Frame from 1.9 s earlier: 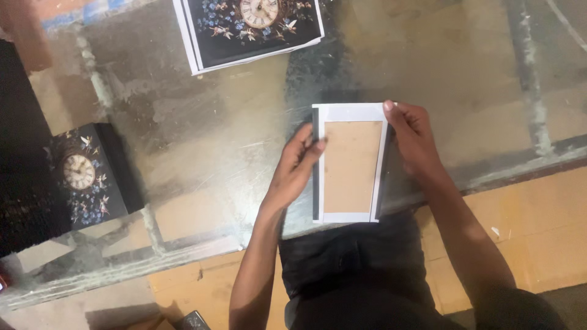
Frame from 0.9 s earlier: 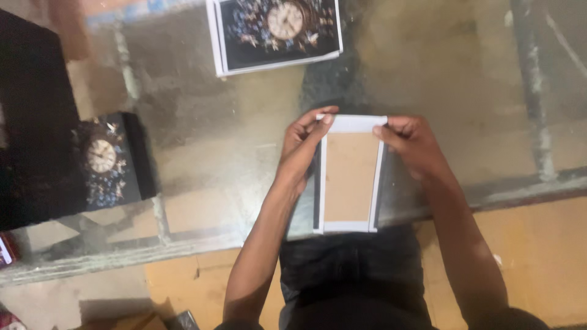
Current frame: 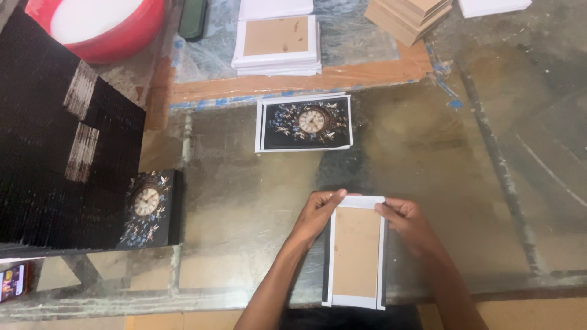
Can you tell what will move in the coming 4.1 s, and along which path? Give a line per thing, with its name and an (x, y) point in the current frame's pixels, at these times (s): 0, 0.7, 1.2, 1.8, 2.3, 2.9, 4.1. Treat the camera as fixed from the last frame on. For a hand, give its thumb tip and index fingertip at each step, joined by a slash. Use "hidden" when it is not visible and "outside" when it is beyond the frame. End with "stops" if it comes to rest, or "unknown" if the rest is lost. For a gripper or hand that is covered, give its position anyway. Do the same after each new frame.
cardboard cover panel wrapped in black printed paper: (357, 251) (359, 247) (363, 250) (365, 263) (364, 259) (363, 256) (364, 264)
left hand: (345, 194)/(358, 199) (344, 196)/(351, 207) (338, 204)/(344, 201) (355, 244)/(359, 223) (355, 235)/(355, 223) (372, 189)/(388, 173) (383, 194)/(380, 181)
right hand: (378, 208)/(368, 206) (380, 203)/(370, 202) (382, 211)/(376, 197) (374, 252)/(372, 219) (369, 252)/(366, 224) (370, 248)/(375, 225) (362, 287)/(412, 236)

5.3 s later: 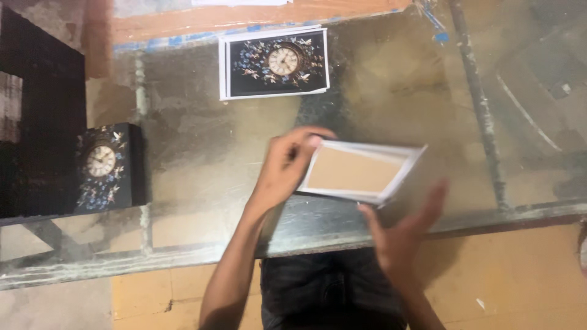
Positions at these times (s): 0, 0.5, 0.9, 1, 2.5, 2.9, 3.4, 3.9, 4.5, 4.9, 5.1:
cardboard cover panel wrapped in black printed paper: (354, 171) (344, 214) (344, 213) (343, 211) (334, 211) (332, 210) (319, 195) (311, 191) stops
left hand: (329, 149)/(334, 142) (318, 185)/(337, 184) (307, 179)/(324, 183) (305, 177)/(324, 180) (301, 182)/(314, 186) (308, 183)/(316, 179) (287, 169)/(296, 159) (301, 183)/(304, 159) (301, 182)/(306, 169) (294, 156)/(297, 152) (314, 95)/(311, 97)
right hand: (361, 207)/(440, 183) (380, 186)/(357, 183) (384, 181)/(362, 186) (380, 178)/(365, 188) (361, 182)/(373, 167) (361, 178)/(374, 167) (344, 164)/(349, 148) (327, 183)/(334, 156) (321, 198)/(314, 164) (319, 197)/(310, 170) (320, 195)/(312, 170)

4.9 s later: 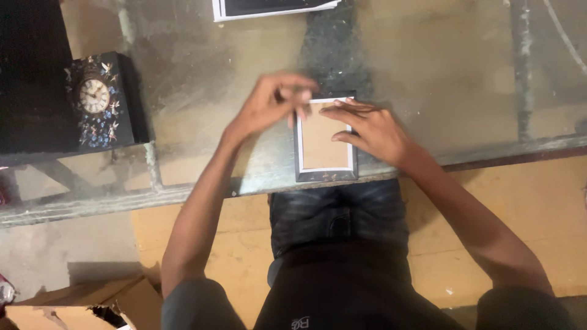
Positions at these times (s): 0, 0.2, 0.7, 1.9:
cardboard cover panel wrapped in black printed paper: (326, 136) (326, 134) (332, 141) (318, 167)
left hand: (306, 91)/(311, 86) (332, 14)/(328, 19) (361, 36)/(362, 26) (347, 150)/(356, 111)
right hand: (333, 139)/(325, 109) (335, 137)/(327, 108) (340, 146)/(374, 87) (331, 168)/(385, 105)

